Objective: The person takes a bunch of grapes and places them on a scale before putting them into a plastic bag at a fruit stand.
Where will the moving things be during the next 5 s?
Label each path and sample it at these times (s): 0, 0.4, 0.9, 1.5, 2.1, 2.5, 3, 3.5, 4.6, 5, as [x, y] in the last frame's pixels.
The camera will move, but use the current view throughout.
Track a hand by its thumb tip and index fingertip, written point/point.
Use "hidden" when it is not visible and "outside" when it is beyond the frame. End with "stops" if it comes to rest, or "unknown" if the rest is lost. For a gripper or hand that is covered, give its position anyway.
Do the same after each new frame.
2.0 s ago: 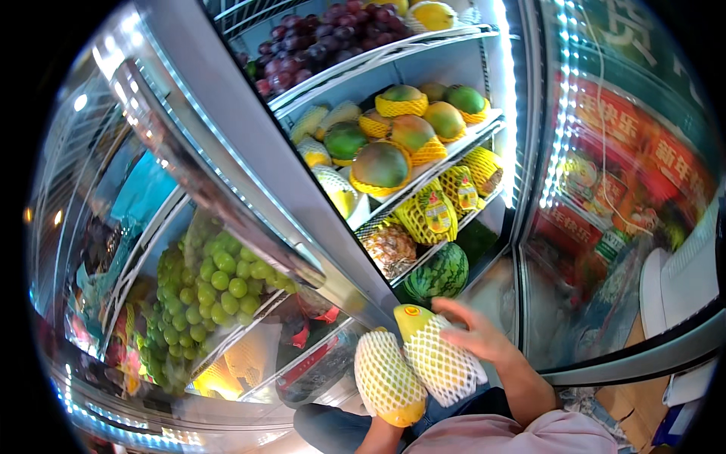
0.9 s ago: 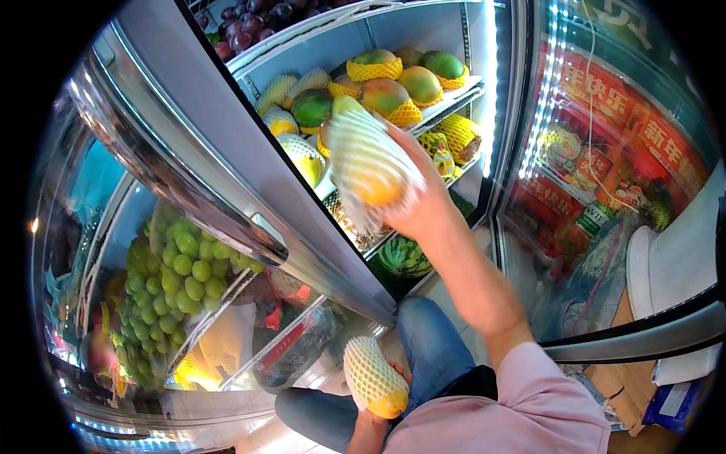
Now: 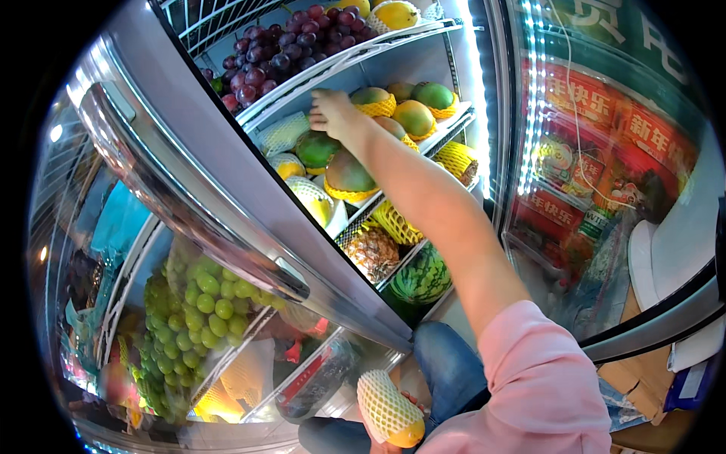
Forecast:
orange-yellow mango in white foam net: [390, 410] [398, 340] [380, 232] [295, 130] [335, 99] hidden hidden hidden hidden hidden
left hand: [367, 401]/[393, 393] [369, 352]/[372, 316] [354, 326]/[331, 295] [280, 261]/[234, 218] [279, 271]/[233, 226] [275, 276]/[227, 229] [276, 279]/[239, 231] [283, 282]/[251, 241] [275, 272]/[233, 222] [280, 268]/[247, 223]
right hand: [308, 94]/[309, 104] [440, 363]/[406, 291] [416, 207]/[375, 210] [305, 104]/[299, 112] [300, 79]/[303, 85] [304, 95]/[311, 98] [304, 103]/[314, 105] [312, 94]/[325, 93] [310, 173]/[295, 138] [313, 176]/[307, 150]

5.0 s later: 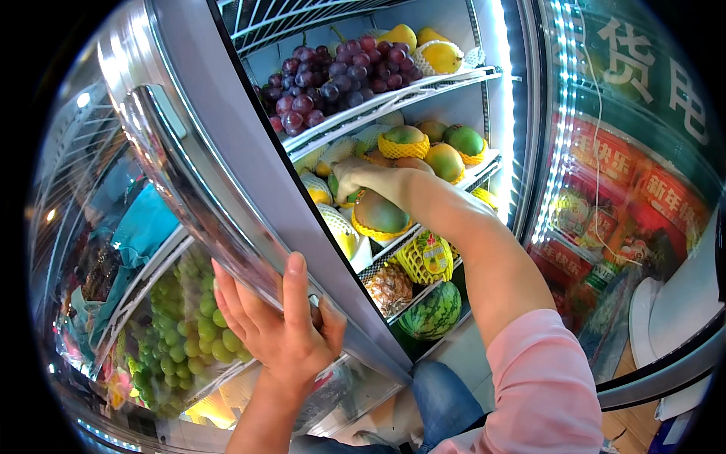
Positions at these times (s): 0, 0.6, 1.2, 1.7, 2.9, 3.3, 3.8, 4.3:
round dark green mango: [344, 183] [362, 186] hidden hidden hidden hidden hidden hidden
left hand: [318, 299]/[295, 255] [328, 291]/[320, 237] [362, 298]/[361, 251] outside unknown
right hand: [344, 203]/[341, 175] [356, 167]/[360, 153] [378, 152]/[376, 133] [471, 356]/[473, 346] outside outside unknown

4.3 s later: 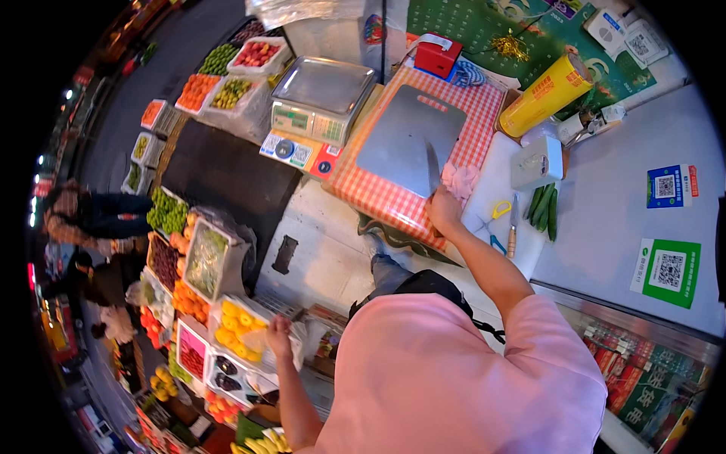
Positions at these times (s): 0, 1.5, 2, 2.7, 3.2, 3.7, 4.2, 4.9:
large knife with brown handle: [433, 174] [384, 150] [240, 91] [263, 26] [327, 23] [326, 29] stops
steel cutting board: [411, 140] [346, 114] [213, 73] [241, 21] [287, 26] [298, 30] [311, 39] [313, 36]
left hand: [278, 318]/[281, 315] [308, 147]/[307, 143] [189, 103]/[191, 103] [219, 39]/[226, 44] [270, 31]/[273, 37] [285, 34]/[287, 40] [297, 43]/[299, 49] [302, 45]/[299, 49]
right hand: [431, 201]/[438, 197] [369, 155]/[372, 159] [231, 98]/[235, 100] [251, 31]/[256, 34] [324, 33]/[331, 27] [317, 35]/[319, 37] stops

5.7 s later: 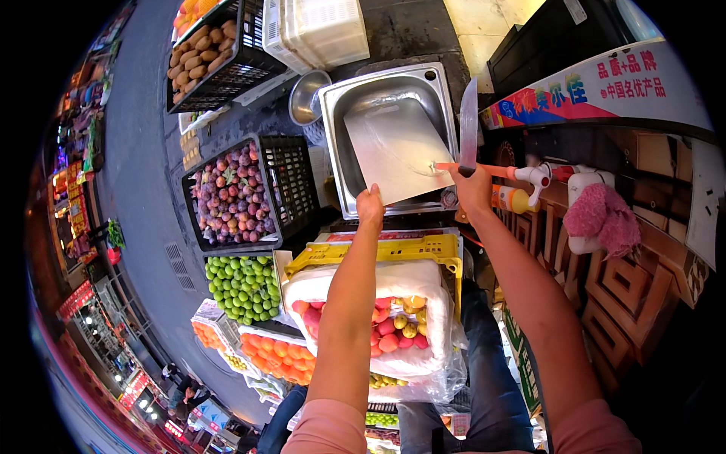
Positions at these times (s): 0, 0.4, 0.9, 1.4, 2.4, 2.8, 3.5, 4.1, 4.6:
large knife with brown handle: [467, 151] [466, 155] [435, 184] [425, 163] [431, 171] [478, 178] [471, 180] [459, 245] [427, 289]
steel cutting board: [398, 151] [394, 150] [354, 175] [347, 201] [336, 196] [331, 217] [227, 325] outside outside
left hand: [374, 183]/[384, 192] [369, 176]/[373, 194] [334, 207]/[338, 222] [322, 231]/[331, 250] [319, 234]/[328, 248] [307, 265]/[323, 281] [200, 366]/[240, 362] outside/[171, 440] unknown
right hand: [451, 168]/[458, 170] [443, 175]/[444, 168] [423, 199]/[430, 204] [424, 163]/[417, 168] [436, 191]/[440, 181] [493, 210]/[500, 206] [466, 200]/[461, 202] [462, 250]/[467, 256] [422, 329]/[423, 321]

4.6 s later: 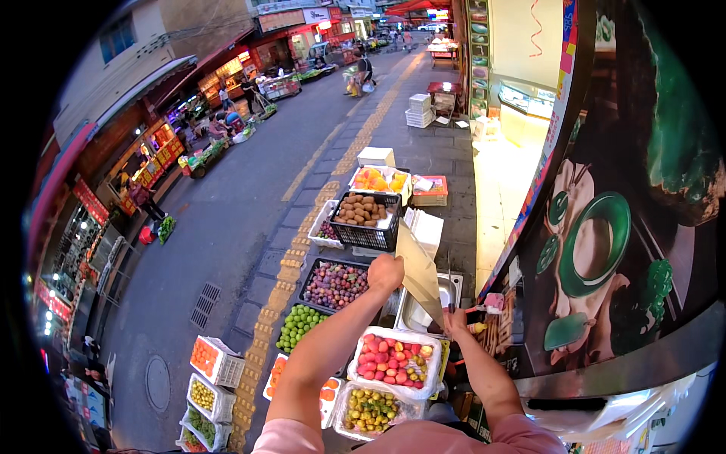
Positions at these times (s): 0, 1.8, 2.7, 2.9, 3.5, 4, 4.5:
large knife with brown handle: [450, 297] [452, 294] [452, 361] [444, 412] outside outside hidden
steel cutting board: [419, 275] [426, 286] [400, 387] [398, 431] outside outside outside
left hand: [401, 257]/[397, 270] [407, 271]/[405, 283] [356, 406]/[362, 407] outside outside outside outside
right hand: [445, 313]/[444, 315] [447, 302]/[444, 312] [443, 387]/[455, 389] [437, 432]/[446, 434] outside outside unknown

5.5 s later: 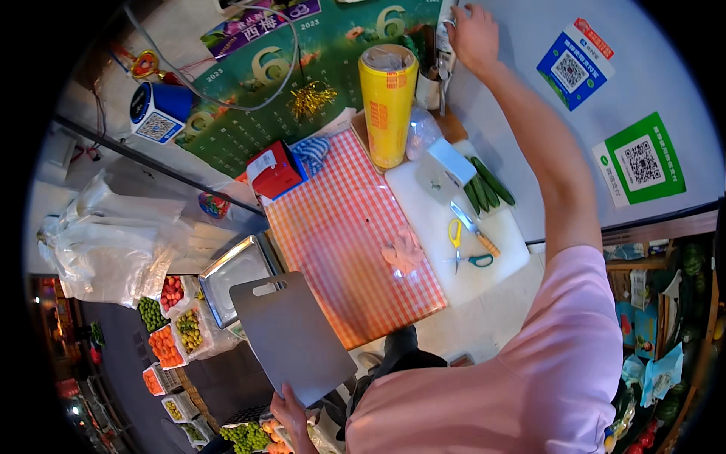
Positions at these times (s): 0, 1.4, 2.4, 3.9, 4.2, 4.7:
steel cutting board: [292, 337] [291, 340] [284, 335] [285, 345] [290, 344] [287, 353]
pink cloth: [402, 253] [361, 205] [429, 328] [348, 302] [362, 213] [277, 258]
left hand: [283, 384]/[287, 386] [289, 387]/[294, 393] [266, 378]/[263, 375] [275, 391]/[282, 389] [280, 391]/[289, 393] [281, 403]/[298, 411]
right hand: [449, 25]/[454, 15] [368, 212]/[358, 197] [436, 342]/[429, 339] [355, 299]/[348, 293] [365, 229]/[365, 213] [285, 250]/[282, 247]

